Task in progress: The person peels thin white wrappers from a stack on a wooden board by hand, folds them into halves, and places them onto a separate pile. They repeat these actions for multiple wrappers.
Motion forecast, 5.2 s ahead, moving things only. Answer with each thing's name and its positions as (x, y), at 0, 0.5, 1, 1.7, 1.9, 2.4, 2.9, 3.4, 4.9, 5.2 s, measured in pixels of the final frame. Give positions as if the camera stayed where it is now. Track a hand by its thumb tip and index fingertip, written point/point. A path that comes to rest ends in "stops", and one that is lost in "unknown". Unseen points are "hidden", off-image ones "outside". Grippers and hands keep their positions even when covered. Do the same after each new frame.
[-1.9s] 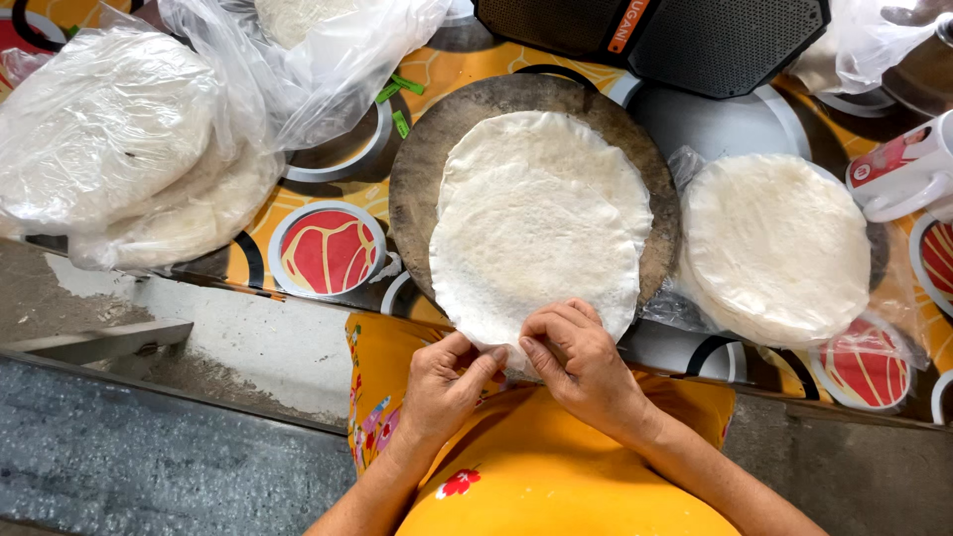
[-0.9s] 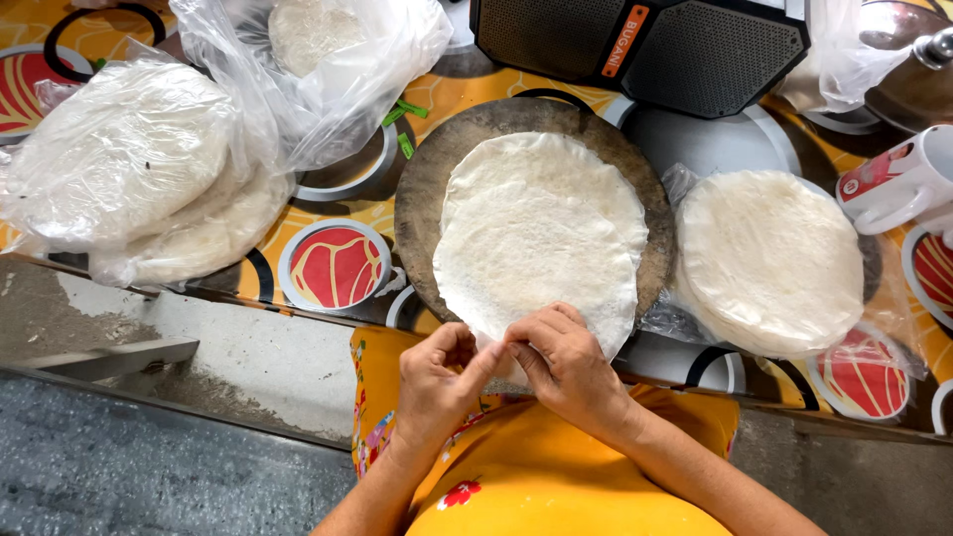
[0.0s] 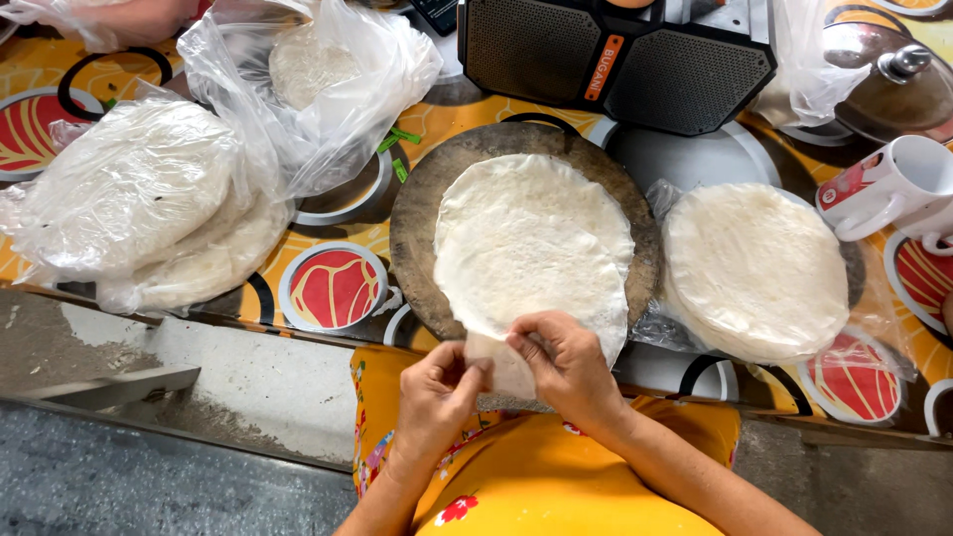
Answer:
thin white round wrapper: (532, 295) (538, 295) (536, 295) (527, 307) (531, 302) (518, 337) (527, 320) (527, 326) (536, 316) (541, 336)
left hand: (484, 363)/(486, 360) (488, 347)/(485, 348) (494, 351)/(487, 347) (471, 330)/(476, 342) (488, 335)/(477, 325) (473, 334)/(474, 344) (495, 320)/(484, 332) (484, 331)/(484, 318) (498, 285)/(486, 292) (540, 300)/(522, 298)
right hand: (513, 340)/(516, 333) (493, 370)/(497, 329) (517, 332)/(514, 332) (527, 304)/(528, 303) (508, 330)/(504, 328) (536, 296)/(538, 290) (518, 335)/(517, 303) (535, 304)/(526, 304) (562, 299)/(556, 301) (558, 296)/(552, 293)

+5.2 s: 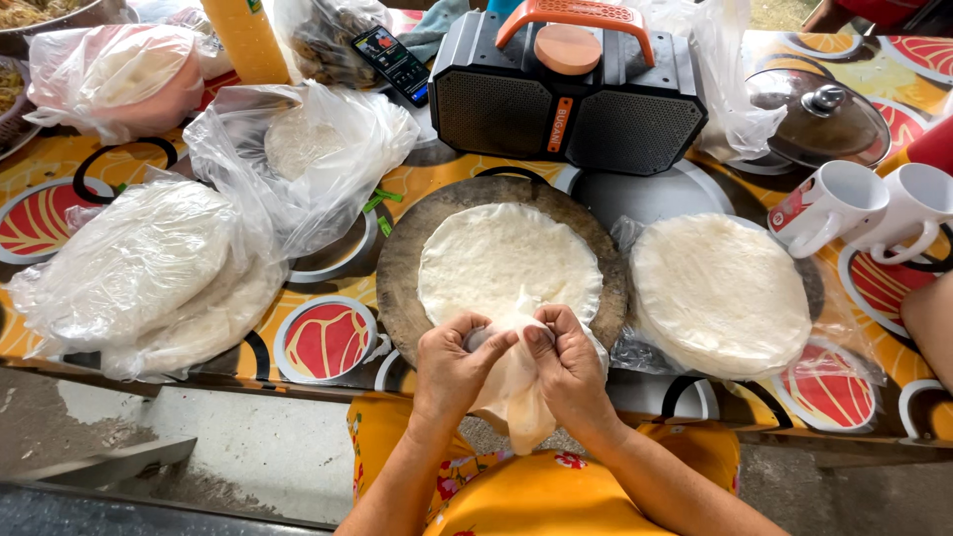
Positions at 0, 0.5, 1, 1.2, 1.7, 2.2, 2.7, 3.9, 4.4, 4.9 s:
thin white round wrapper: (518, 365) (520, 353) (511, 283) (547, 285) (545, 313) (563, 301) (536, 292) (545, 292) (528, 296) (542, 299)
thin white round wrapper: hidden hidden hidden hidden (562, 364) (594, 328) (552, 338) (552, 355) (553, 358) (558, 353)
left hand: (514, 331)/(499, 331) (486, 324)/(480, 327) (476, 260)/(464, 264) (549, 254)/(541, 249) (540, 264)/(525, 266) (533, 317)/(522, 313) (525, 243)/(528, 235) (517, 364)/(498, 342) (511, 369)/(501, 348) (505, 306)/(502, 276)
right hand: (530, 326)/(525, 324) (559, 326)/(551, 316) (578, 245)/(565, 246) (591, 256)/(579, 260) (590, 295)/(596, 293) (545, 352)/(563, 348) (538, 377)/(540, 352) (477, 308)/(484, 299) (518, 220)/(525, 223) (489, 248)/(500, 232)

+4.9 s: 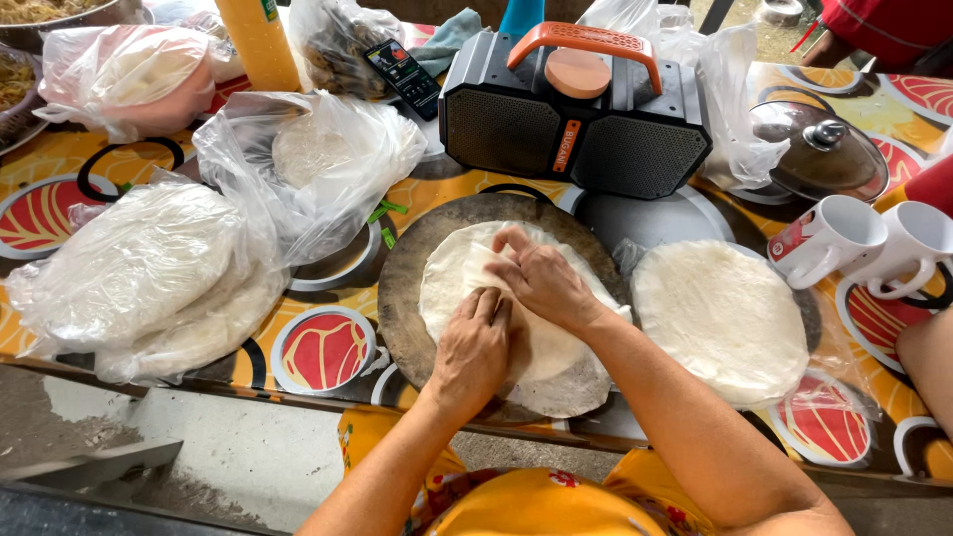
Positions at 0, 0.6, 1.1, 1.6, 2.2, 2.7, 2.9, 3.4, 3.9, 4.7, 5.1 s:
thin white round wrapper: (543, 320) (553, 272) (644, 247) (714, 232) (751, 284) (742, 267) (772, 237) (716, 315) stops
thin white round wrapper: (558, 375) (565, 367) (551, 359) (566, 351) (566, 351) (566, 351) (566, 351) (566, 351) (566, 351) (571, 337) (563, 356)
left hand: (507, 326)/(505, 295) (520, 331)/(505, 299) (517, 335)/(499, 307) (573, 323)/(546, 263) (760, 244)/(752, 230) (760, 193)/(753, 185) (724, 230)/(728, 231) (647, 321)/(649, 322) (543, 379)/(527, 333) (551, 401)/(554, 389) (587, 443)/(591, 432)
right hand: (492, 267)/(504, 251) (579, 192)/(581, 189) (749, 144)/(745, 146) (752, 190)/(753, 189) (800, 287)/(803, 241) (838, 223)/(836, 218) (830, 280)/(836, 277) (734, 379)/(736, 371) (637, 344)/(650, 328) (608, 345)/(623, 324) (651, 389)/(617, 387)

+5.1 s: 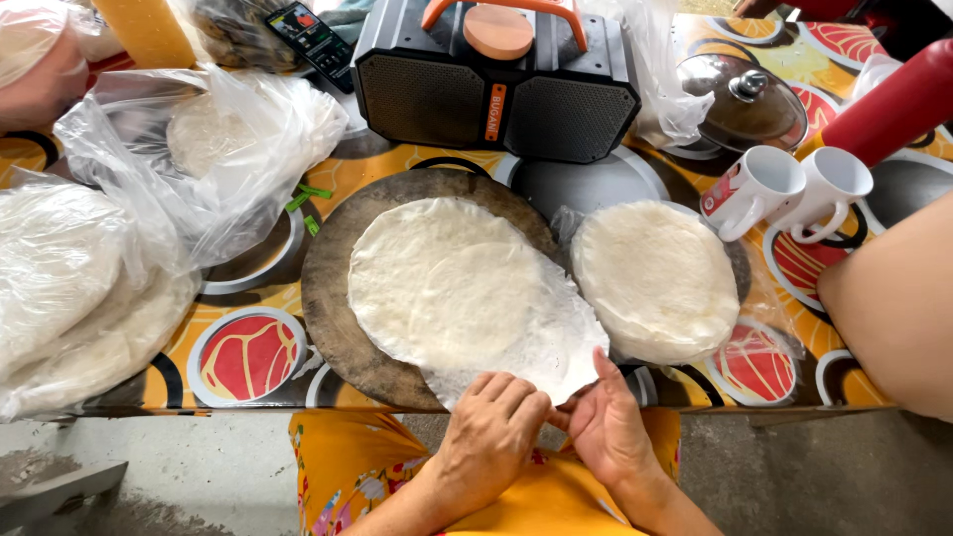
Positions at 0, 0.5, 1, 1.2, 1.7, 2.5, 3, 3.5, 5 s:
thin white round wrapper: (514, 335) (595, 384) (704, 263) (667, 273) (659, 277) (653, 285) stops
stack of white round wrappers: (444, 280) (444, 280) (444, 280) (444, 280) (444, 280) (444, 280) (446, 296) (448, 361) (423, 364)
left hand: (540, 422)/(543, 412) (531, 443)/(567, 416) (640, 228)/(637, 205) (609, 263)/(606, 220) (587, 273)/(614, 204) (389, 458)/(385, 441) (430, 425)/(437, 397) (394, 432)/(397, 407) (507, 387)/(497, 386)
right hand: (603, 358)/(571, 358) (658, 383)/(621, 357) (793, 270)/(758, 247) (719, 301)/(712, 283) (691, 332)/(743, 293) (482, 370)/(478, 356) (495, 367)/(488, 362) (570, 372)/(571, 356) (521, 390)/(509, 390)

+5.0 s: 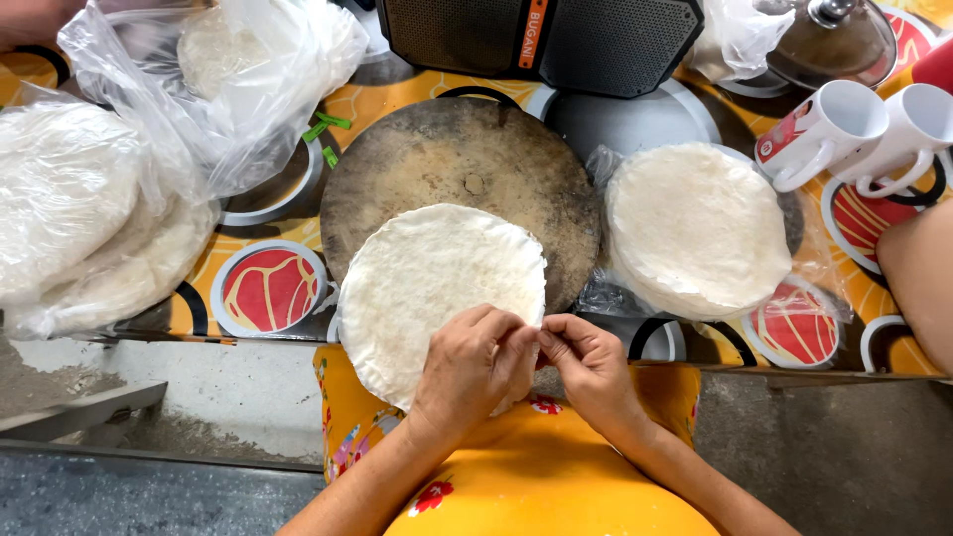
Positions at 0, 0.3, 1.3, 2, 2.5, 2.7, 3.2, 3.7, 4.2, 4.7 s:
stack of white round wrappers: (442, 307) (440, 310) (444, 313) (439, 311) (432, 319) (427, 306) (449, 195) (498, 256) (504, 278) (496, 260)
thin white round wrapper: hidden hidden hidden hidden (446, 308) (451, 296) (458, 189) (494, 252) (491, 221) (466, 176)
left hand: (530, 335)/(519, 333) (519, 331)/(514, 331) (513, 336)/(506, 334) (546, 350)/(518, 333) (509, 318)/(499, 324) (446, 304)/(450, 308) (507, 231)/(497, 228) (525, 294)/(518, 288) (495, 184)/(475, 182) (452, 116)/(431, 114)
right hand: (543, 338)/(531, 337) (540, 339)/(529, 336) (534, 336)/(529, 345) (539, 311)/(531, 312) (539, 314)/(535, 319) (541, 309)/(537, 314) (542, 272)/(530, 281) (513, 354)/(515, 325) (497, 368)/(512, 323) (502, 358)/(516, 322)

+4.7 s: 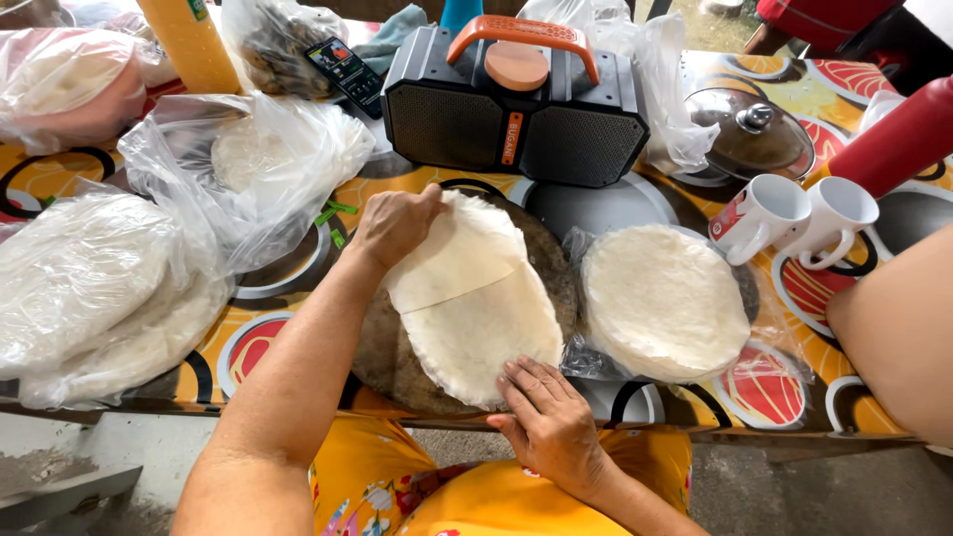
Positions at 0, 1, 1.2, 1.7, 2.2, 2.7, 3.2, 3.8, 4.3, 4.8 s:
thin white round wrapper: (459, 253) (469, 253) (446, 252) (340, 290) (167, 312) (509, 352) (508, 360) (502, 359) (499, 350) (504, 351)
left hand: (446, 204)/(429, 202) (476, 231)/(459, 226) (433, 219)/(412, 226) (284, 260)/(280, 258) (130, 276)/(126, 282) (493, 414)/(504, 389) (459, 460)/(455, 454) (487, 462)/(495, 471) (527, 460)/(521, 448) (549, 442)/(542, 426)
right hand: (492, 417)/(505, 382) (500, 313)/(538, 261) (501, 312)/(538, 262) (500, 314)/(537, 263) (501, 313)/(538, 262) (591, 359)/(547, 368) (571, 423)/(548, 423) (560, 456)/(544, 453) (563, 437)/(546, 446) (562, 444)/(549, 438)

